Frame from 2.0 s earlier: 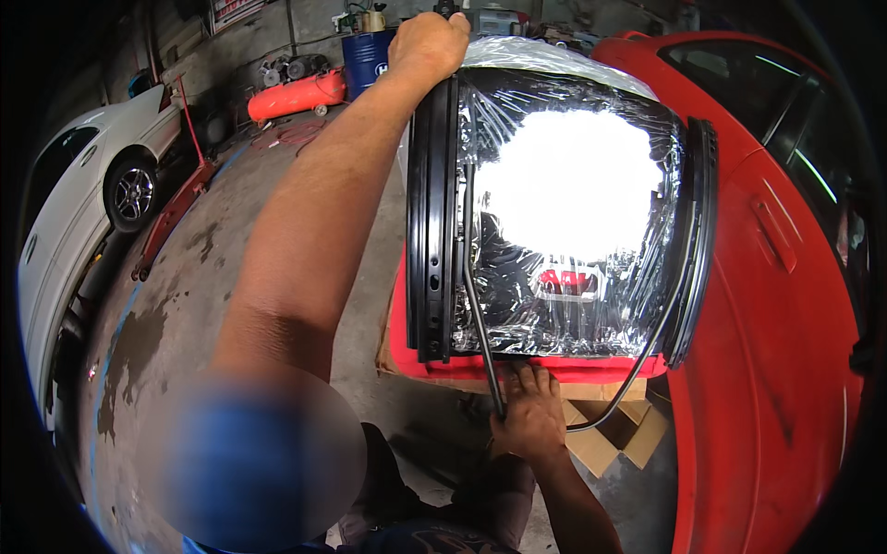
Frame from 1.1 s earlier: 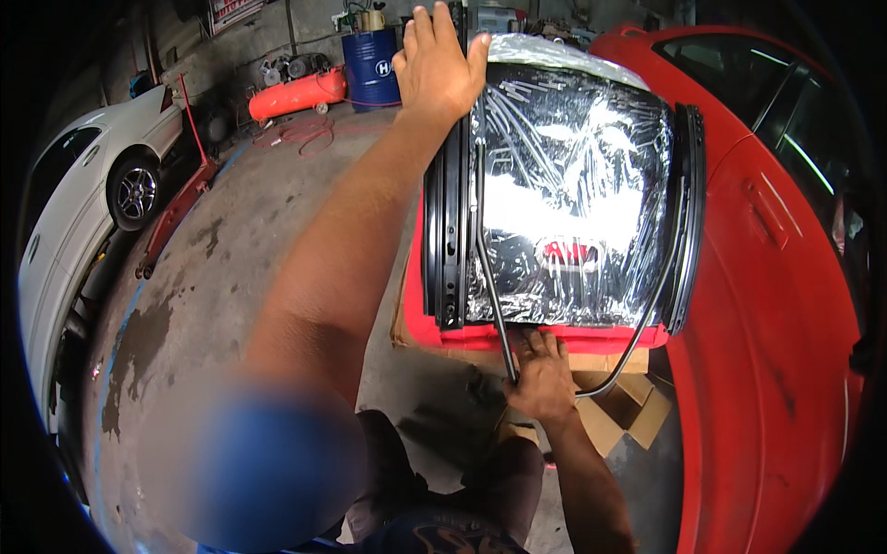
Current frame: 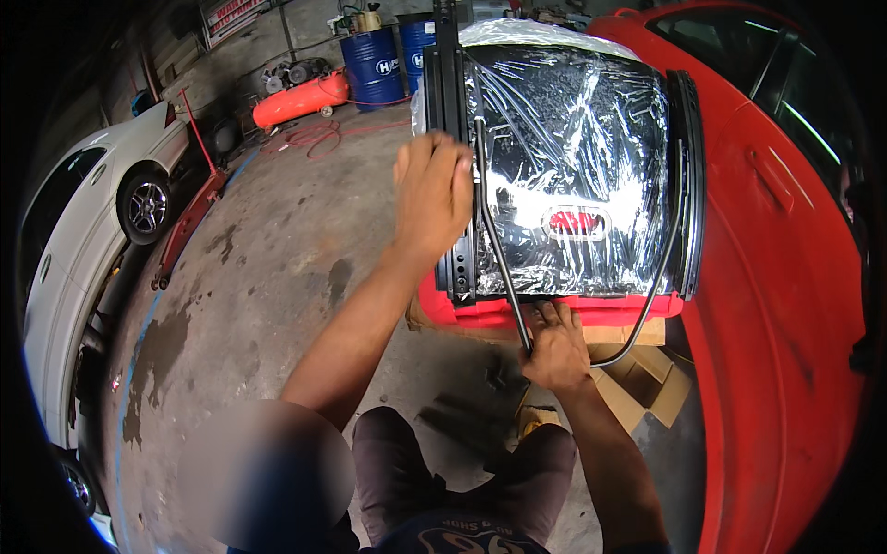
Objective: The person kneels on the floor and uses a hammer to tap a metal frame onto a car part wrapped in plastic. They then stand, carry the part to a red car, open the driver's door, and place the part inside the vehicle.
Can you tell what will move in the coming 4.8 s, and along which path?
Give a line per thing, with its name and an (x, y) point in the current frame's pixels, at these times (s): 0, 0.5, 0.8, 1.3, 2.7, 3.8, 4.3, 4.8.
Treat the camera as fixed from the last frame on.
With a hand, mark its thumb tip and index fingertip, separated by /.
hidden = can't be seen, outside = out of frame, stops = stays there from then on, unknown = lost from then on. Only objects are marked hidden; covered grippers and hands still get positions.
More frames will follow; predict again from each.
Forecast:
metal hammer: (468, 407) (468, 407) (468, 407) hidden (476, 408) (393, 388) (355, 56) (437, 26)
black metal seat slider rail: (456, 138) (446, 160) stops
left hand: (465, 174)/(460, 145) (417, 144)/(415, 138) (512, 32)/outside (470, 74)/(441, 57) (473, 422)/(472, 408) (405, 410)/(406, 414) (365, 121)/(349, 76) (428, 80)/(414, 36)

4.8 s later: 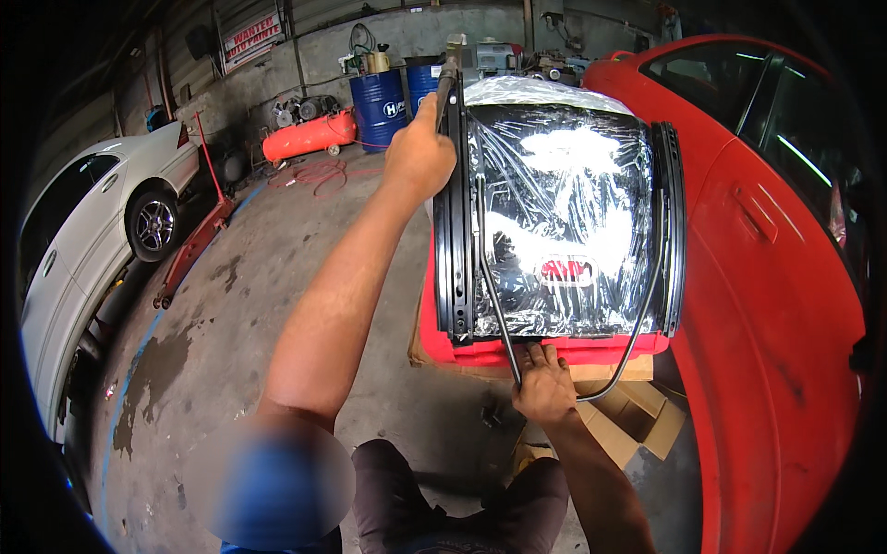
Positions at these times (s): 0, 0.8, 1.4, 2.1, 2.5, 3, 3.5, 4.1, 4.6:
metal hammer: (445, 90) (451, 128) (460, 202) (442, 205) (420, 187) (467, 457) (461, 457) (475, 406) (474, 405)
black metal seat slider rail: (462, 191) (457, 212) (458, 258) (465, 275) (466, 261) (474, 270) (472, 274) (468, 235) (457, 227)
left hand: (436, 139)/(424, 96) (444, 174)/(426, 127) (448, 267)/(429, 211) (459, 223)/(461, 240) (445, 220)/(450, 223) (454, 479)/(456, 490) (456, 469)/(458, 477) (469, 425)/(474, 437) (469, 420)/(472, 429)

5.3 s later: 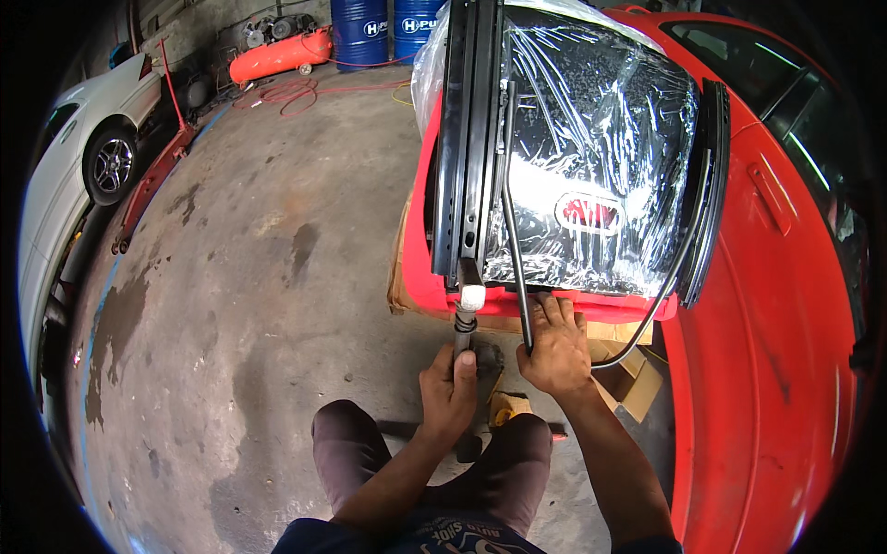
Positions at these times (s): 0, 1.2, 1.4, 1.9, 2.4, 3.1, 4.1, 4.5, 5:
metal hammer: (466, 319) (469, 276) (458, 312) (368, 266) (349, 302) outside (474, 28) (474, 20) (473, 9)
black metal seat slider rail: (480, 125) (480, 125) (480, 125) (480, 125) (480, 125) (480, 125) (484, 151) stops
left hand: (467, 356)/(467, 368) (474, 322)/(473, 339) (473, 349)/(466, 354) (390, 329)/(388, 314) (382, 358)/(370, 336) outside/(489, 20) (483, 20)/(480, 46) (472, 19)/(472, 44) (474, 9)/(473, 38)

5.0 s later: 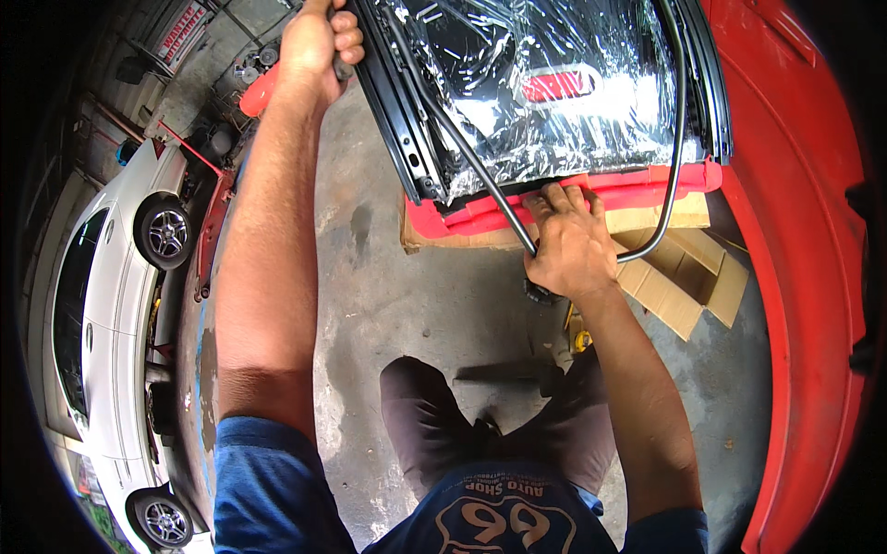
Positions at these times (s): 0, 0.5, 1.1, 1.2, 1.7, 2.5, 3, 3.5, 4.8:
metal hammer: outside outside outside (343, 2) (341, 2) (340, 3) (348, 27) (348, 33) (353, 37)
black metal seat slider rail: (377, 80) (380, 70) (392, 113) (405, 124) (390, 97) (401, 118) (399, 112) (397, 122) (395, 115)
left hand: outside outside/(360, 1) (370, 32)/(388, 57) (375, 33)/(389, 58) (364, 38)/(381, 65) (369, 35)/(388, 60) (376, 65)/(394, 95) (374, 81)/(394, 110) (388, 90)/(410, 113)

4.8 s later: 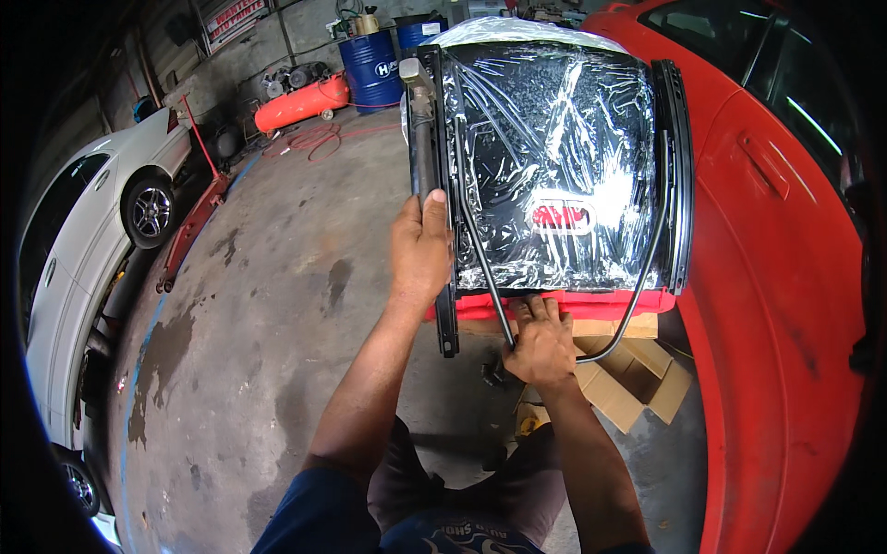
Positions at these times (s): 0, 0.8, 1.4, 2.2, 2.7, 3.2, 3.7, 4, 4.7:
metal hammer: (423, 132) (417, 146) (423, 142) (436, 135) (431, 141) (424, 138) (423, 154) (388, 147) (423, 406)
left hand: (437, 190)/(445, 212) (436, 197)/(433, 219) (444, 206)/(446, 221) (446, 201)/(452, 216) (451, 211)/(450, 219) (447, 207)/(447, 218) (443, 199)/(443, 213) (408, 153)/(405, 168) (427, 442)/(425, 452)

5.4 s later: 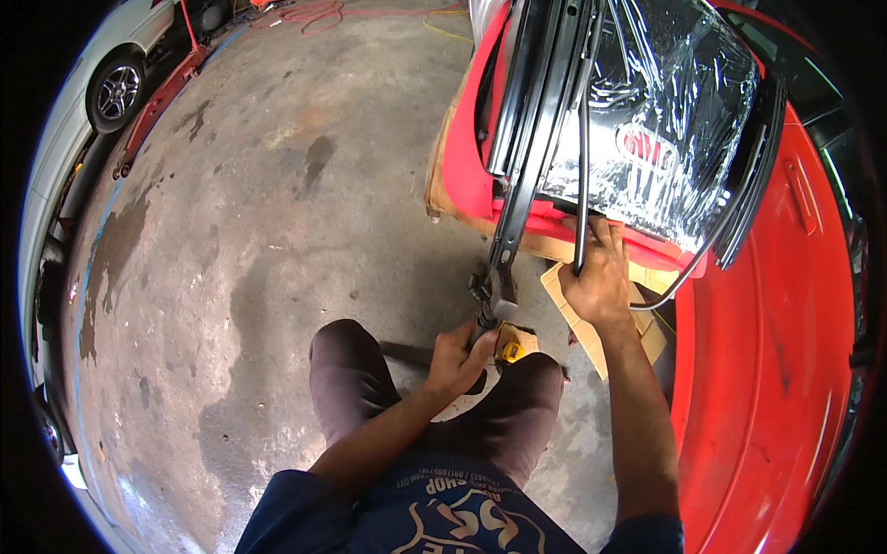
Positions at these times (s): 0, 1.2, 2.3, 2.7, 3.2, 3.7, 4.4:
metal hammer: (491, 313) (481, 309) (518, 182) (504, 267) (510, 233) (513, 224) (497, 240)
black metal seat slider rail: (549, 111) (556, 65) (554, 45) (559, 44) (560, 40) (560, 36) (564, 32)
left hand: (487, 344)/(476, 351) (490, 319)/(481, 333) (521, 228)/(512, 250) (505, 282)/(498, 297) (513, 258)/(505, 278) (520, 250)/(509, 269) (507, 261)/(494, 286)

